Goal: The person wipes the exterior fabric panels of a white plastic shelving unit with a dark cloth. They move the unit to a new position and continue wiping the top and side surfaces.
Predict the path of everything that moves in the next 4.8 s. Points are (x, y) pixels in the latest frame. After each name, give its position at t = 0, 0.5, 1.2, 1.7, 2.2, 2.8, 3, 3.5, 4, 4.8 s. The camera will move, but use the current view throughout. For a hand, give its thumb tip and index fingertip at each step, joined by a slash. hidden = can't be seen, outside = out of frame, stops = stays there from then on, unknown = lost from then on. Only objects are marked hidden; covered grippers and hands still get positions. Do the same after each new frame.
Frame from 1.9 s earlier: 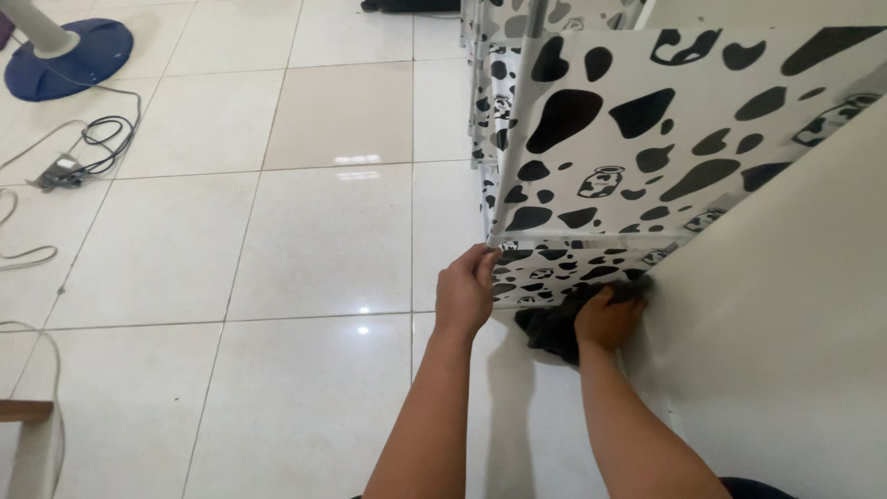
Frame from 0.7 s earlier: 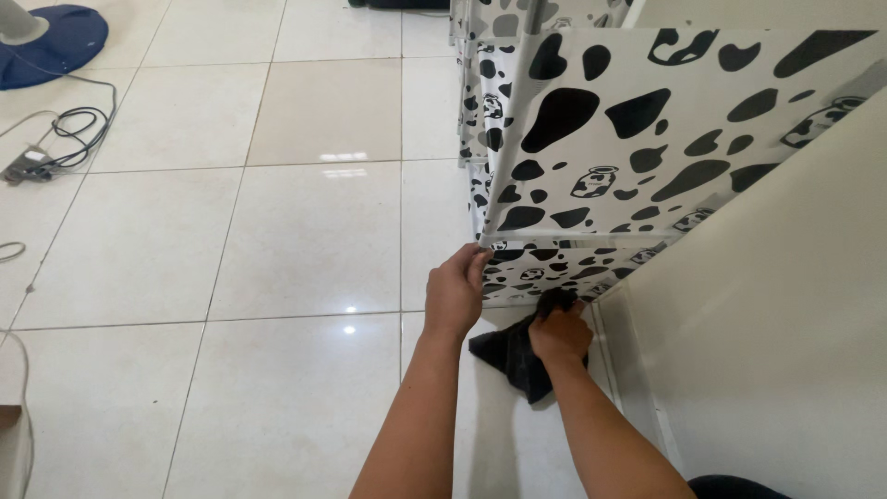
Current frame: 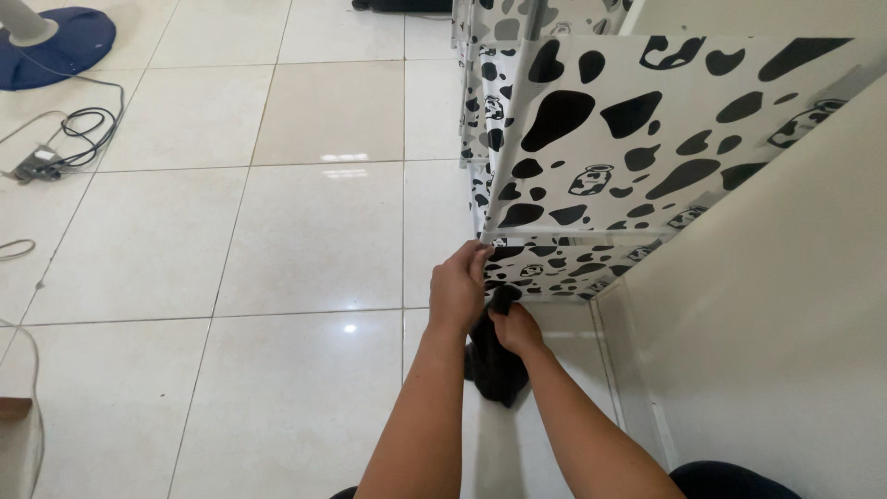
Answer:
dark gray cloth: (493, 358) (494, 284) (588, 255) (554, 296) (546, 325) (601, 255) (598, 257) (559, 312) (537, 325) (549, 339)
right hand: (488, 308)/(494, 309) (514, 261)/(508, 264) (580, 239)/(593, 245) (629, 252)/(634, 253) (599, 278)/(608, 272) (653, 242)/(640, 243) (652, 242)/(640, 246) (620, 267)/(615, 268) (569, 294)/(585, 297) (494, 337)/(496, 308)

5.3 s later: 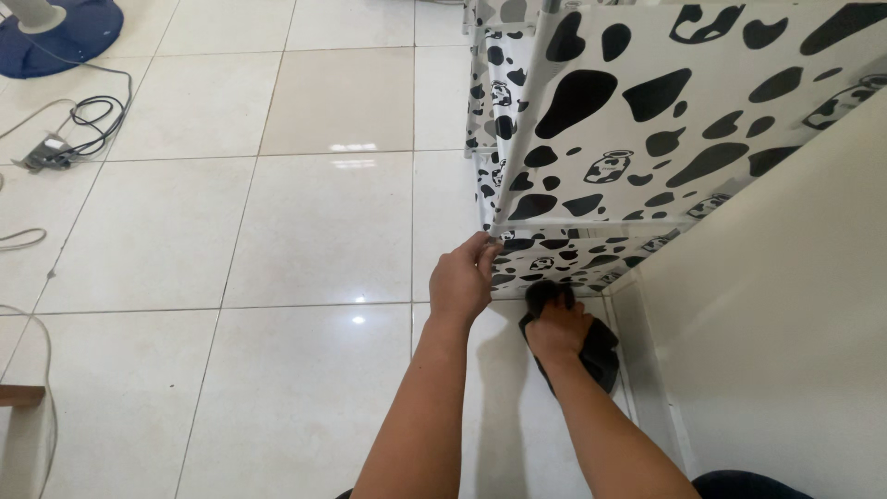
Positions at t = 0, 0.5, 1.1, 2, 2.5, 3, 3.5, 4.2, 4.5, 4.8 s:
dark gray cloth: (589, 341) (573, 331) (571, 327) (583, 333) (573, 332) (590, 334) (503, 282) (492, 335) (501, 316) (514, 268)
left hand: (495, 242)/(496, 243) (496, 244)/(495, 243) (498, 243)/(496, 236) (493, 244)/(490, 239) (493, 246)/(492, 244) (496, 246)/(495, 243) (498, 252)/(500, 242) (514, 265)/(495, 271) (507, 249)/(490, 260) (485, 194)/(483, 205)
right hand: (537, 318)/(552, 296) (520, 322)/(523, 296) (521, 323)/(523, 307) (531, 318)/(532, 298) (528, 323)/(526, 301) (541, 315)/(542, 305) (545, 264)/(536, 257) (515, 262)/(490, 272) (510, 249)/(490, 262) (512, 205)/(496, 219)

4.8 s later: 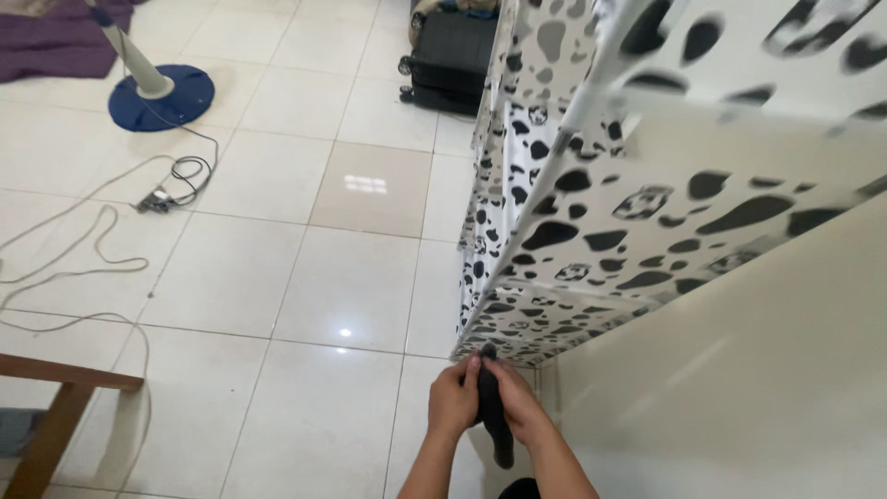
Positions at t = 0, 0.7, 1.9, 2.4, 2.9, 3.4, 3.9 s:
dark gray cloth: (489, 402) (446, 279) outside outside outside outside outside
left hand: (474, 359)/(472, 359) (459, 243)/(433, 198) outside outside outside outside outside
right hand: (489, 360)/(479, 366) (464, 194)/(427, 214) outside outside outside outside/(622, 16) outside

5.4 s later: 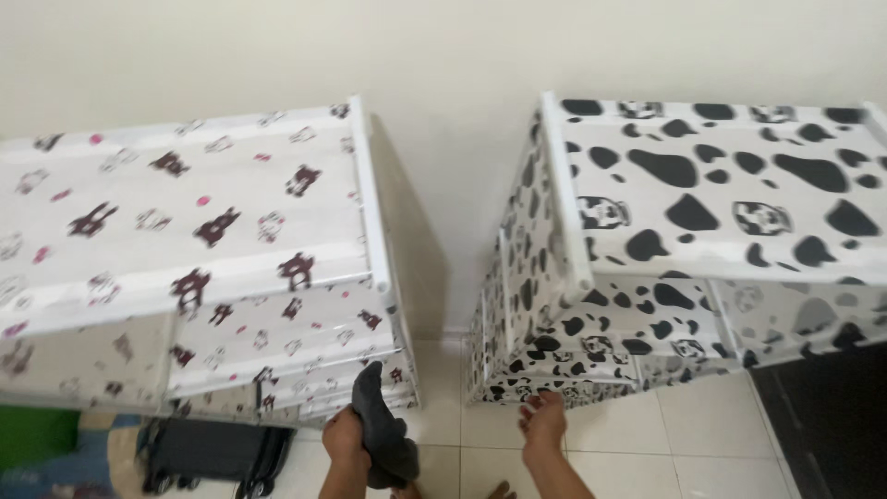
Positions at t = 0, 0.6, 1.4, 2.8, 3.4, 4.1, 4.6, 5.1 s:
dark gray cloth: (383, 430) (264, 430) (423, 461) (579, 469) (588, 476) (598, 484) (541, 491) outside
cow-print fabric shelving unit: (665, 270) (665, 270) (665, 270) (646, 305) (570, 308) (584, 331) (594, 381) (599, 422)
bear-print fabric shelving unit: (236, 305) (317, 298) (285, 286) (251, 267) stops
left hand: (351, 408)/(355, 408) (226, 397)/(222, 411) (427, 414)/(420, 413) (592, 447)/(582, 416) (611, 453)/(598, 438) (598, 427)/(578, 430) (529, 426)/(472, 425) (524, 449)/(469, 433)
right hand: (546, 392)/(539, 392) (420, 346)/(425, 353) (413, 366)/(436, 336) (659, 358)/(631, 354) (646, 337)/(612, 338) (810, 337)/(727, 306) (849, 393)/(814, 323) (845, 413)/(805, 340)

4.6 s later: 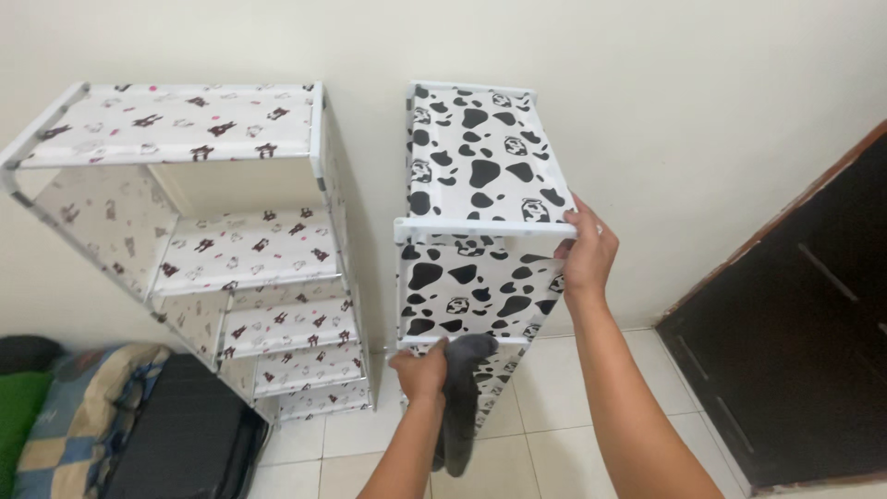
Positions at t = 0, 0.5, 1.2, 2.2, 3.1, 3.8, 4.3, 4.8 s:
dark gray cloth: (462, 395) (439, 382) (441, 389) (460, 349) (451, 343) (475, 324) (424, 358) (464, 326)
cow-print fabric shelving unit: (475, 270) (472, 282) (476, 299) (542, 331) stops
left hand: (449, 340)/(409, 351) (435, 331)/(400, 336) (429, 342)/(367, 352) (454, 370)/(443, 365) (429, 305)/(409, 273) (459, 299)/(448, 243) (480, 287)/(464, 235) (443, 296)/(428, 241)
right hand: (574, 216)/(566, 193) (568, 221)/(556, 196) (563, 221)/(582, 180) (505, 214)/(535, 169) (526, 211)/(533, 172) (538, 198)/(531, 171) stops

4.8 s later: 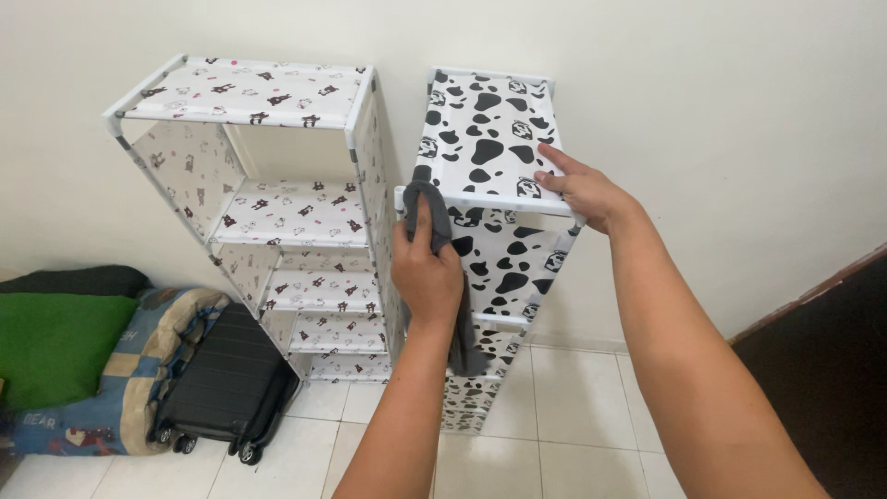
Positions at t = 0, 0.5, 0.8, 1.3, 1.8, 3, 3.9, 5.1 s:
dark gray cloth: (450, 270) (536, 276) (523, 254) (540, 247) (522, 258) (454, 282) (418, 258) (431, 277)
left hand: (437, 244)/(426, 193) (551, 255)/(569, 201) (550, 262)/(581, 222) (547, 258)/(585, 223) (538, 270)/(575, 236) (437, 247)/(429, 190) (435, 244)/(415, 189) (409, 233)/(400, 192)
right hand: (535, 174)/(540, 148) (540, 171)/(537, 143) (540, 173)/(536, 146) (542, 175)/(539, 147) (540, 172)/(540, 144) (539, 173)/(546, 142) (541, 174)/(547, 143) (583, 194)/(569, 189)

